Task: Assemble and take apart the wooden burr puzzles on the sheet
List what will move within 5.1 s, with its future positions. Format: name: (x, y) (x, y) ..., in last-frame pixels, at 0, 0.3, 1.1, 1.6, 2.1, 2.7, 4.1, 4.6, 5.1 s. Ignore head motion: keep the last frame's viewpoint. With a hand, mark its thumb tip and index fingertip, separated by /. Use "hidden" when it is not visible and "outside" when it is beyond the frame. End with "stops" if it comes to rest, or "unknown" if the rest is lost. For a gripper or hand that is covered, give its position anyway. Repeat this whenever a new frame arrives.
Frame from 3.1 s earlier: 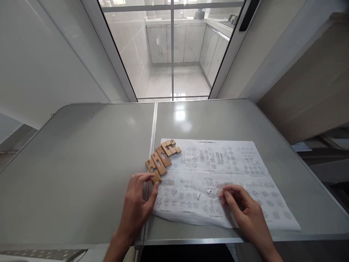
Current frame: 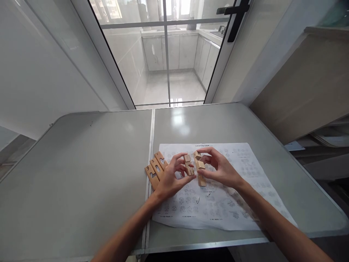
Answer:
light notched wooden block marked 1: (189, 165) (189, 168) (192, 170) (194, 175) (195, 177) stops
light notched wooden block: (199, 161) (196, 168) (196, 169) (198, 172) (198, 173) (195, 171) stops
left hand: (195, 177)/(188, 156) (192, 180)/(189, 159) (195, 176)/(193, 162) (183, 173)/(197, 165) (198, 183)/(199, 166) (206, 192)/(199, 165) (203, 186)/(197, 166) (207, 192)/(198, 167) (206, 190)/(197, 166)
right hand: (197, 170)/(198, 155) (195, 178)/(195, 161) (192, 180)/(197, 162) (191, 183)/(196, 166) (193, 181)/(197, 171) (199, 169)/(200, 174) (197, 168)/(204, 179) (198, 167)/(207, 178) (200, 163)/(207, 177)

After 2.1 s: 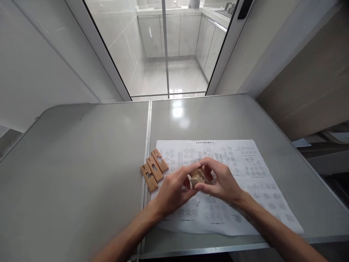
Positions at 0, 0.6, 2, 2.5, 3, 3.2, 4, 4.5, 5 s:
light notched wooden block marked 1: (195, 180) (197, 182) (197, 182) (197, 183) (196, 180) (190, 173) (184, 167) stops
light notched wooden block: (198, 175) (195, 173) (193, 173) (195, 173) (195, 172) (191, 167) (184, 161) stops
light notched wooden block marked 2: (203, 182) (203, 182) (203, 182) (203, 182) (203, 182) (203, 182) (203, 172) (208, 169) (209, 167)
left hand: (198, 186)/(200, 168) (208, 198)/(200, 166) (204, 192)/(197, 168) (208, 199)/(199, 169) (207, 197)/(198, 168) (200, 182)/(193, 165) (191, 172)/(185, 157) (193, 172)/(184, 156) (194, 171)/(185, 156)
right hand: (193, 185)/(197, 173) (200, 172)/(201, 176) (198, 172)/(205, 182) (199, 171)/(209, 181) (201, 166)/(209, 181) (204, 160)/(208, 174) (197, 185)/(199, 164) (200, 182)/(197, 164) (206, 177)/(196, 154)

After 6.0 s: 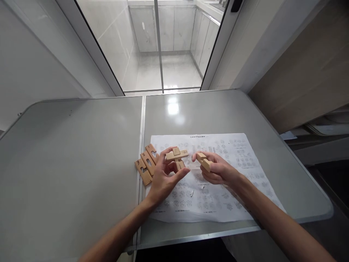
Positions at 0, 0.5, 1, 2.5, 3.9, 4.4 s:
light notched wooden block marked 1: (179, 161) (182, 165) (192, 180) (192, 178) (188, 173) (200, 147)
light notched wooden block: (177, 155) (180, 159) (191, 171) (192, 171) (184, 173) (199, 144)
light notched wooden block marked 2: (204, 162) (202, 170) (203, 185) (197, 178) (192, 175) (199, 146)
left hand: (189, 168)/(177, 150) (194, 179)/(179, 152) (204, 205)/(193, 167) (203, 196)/(195, 162) (201, 190)/(191, 162) (189, 171)/(178, 147)
right hand: (203, 167)/(193, 163) (204, 183)/(189, 172) (206, 199)/(192, 188) (194, 183)/(184, 174) (194, 165)/(201, 181) (205, 144)/(203, 161)

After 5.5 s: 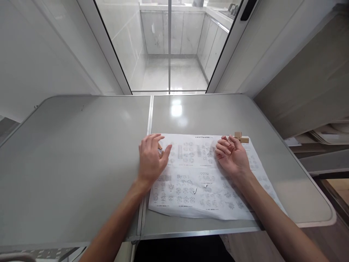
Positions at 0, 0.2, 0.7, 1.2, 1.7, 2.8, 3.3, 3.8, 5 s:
flat notched wooden plank marked 3: hidden hidden hidden hidden hidden (166, 155) (164, 150) (166, 149) (180, 154)
flat wooden plank with oval slot: (159, 164) (159, 165) (172, 156) (175, 156) (177, 161) (177, 161) (177, 161) (178, 162) (195, 154)
flat notched wooden plank marked 2: (160, 151) (162, 154) (177, 149) (181, 150) (185, 151) (187, 157) (189, 161) stops
left hand: (169, 146)/(166, 139) (163, 143)/(158, 137) (169, 146)/(174, 140) (189, 173)/(183, 140) (191, 176)/(190, 145) (172, 170)/(172, 143) (165, 157)/(169, 141) (166, 152)/(161, 150) (177, 150)/(170, 162)
right hand: (227, 135)/(229, 138) (221, 139)/(225, 141) (215, 142)/(219, 144) (209, 145)/(213, 150) (202, 150)/(204, 154) (185, 174)/(181, 155) (183, 176)/(179, 154) (182, 176)/(178, 164) (193, 171)/(200, 150)

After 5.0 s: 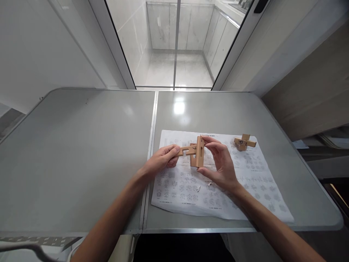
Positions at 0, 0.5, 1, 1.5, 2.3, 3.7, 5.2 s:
flat notched wooden plank marked 3: (185, 151) (187, 152) (187, 152) (187, 152) (186, 151) (185, 152) (197, 161)
flat wooden plank with oval slot: (200, 151) (201, 151) (200, 150) (201, 151) (200, 152) (197, 156) (193, 161)
left hand: (182, 147)/(174, 158) (183, 147)/(174, 159) (183, 147)/(174, 159) (183, 147)/(174, 159) (182, 147)/(176, 157) (181, 148)/(178, 156) (190, 156)/(187, 165)
right hand: (197, 169)/(206, 147) (201, 167)/(205, 146) (201, 167)/(206, 144) (199, 169)/(207, 147) (195, 168)/(202, 142) (191, 173)/(197, 145) (186, 178)/(190, 152)

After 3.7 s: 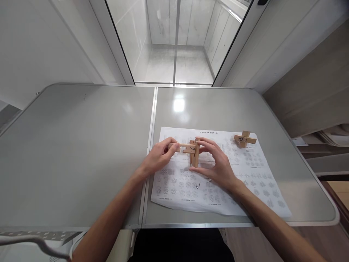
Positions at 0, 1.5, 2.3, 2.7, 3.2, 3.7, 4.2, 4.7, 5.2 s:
flat notched wooden plank marked 3: (184, 148) (196, 158) (197, 159) (197, 159) (197, 159) (184, 140) (184, 140) (181, 135) (192, 138)
flat wooden plank with oval slot: (196, 153) (192, 157) (191, 158) (191, 158) (191, 158) (179, 143) (179, 143) (178, 138) (190, 145)
flat notched wooden plank marked 2: (193, 154) hidden hidden hidden hidden (194, 151) (194, 153) (200, 149) (211, 145)
left hand: (180, 145)/(177, 152) (189, 153)/(186, 162) (188, 154)/(185, 162) (188, 154)/(185, 162) (189, 154)/(185, 162) (177, 137)/(174, 149) (178, 136)/(174, 149) (178, 137)/(177, 145) (188, 147)/(189, 149)
right hand: (190, 169)/(196, 142) (186, 174)/(190, 148) (185, 174)/(189, 149) (185, 174)/(189, 149) (186, 175)/(191, 148) (191, 160)/(196, 139) (189, 165)/(193, 141) (195, 159)/(200, 137) (227, 138)/(196, 140)

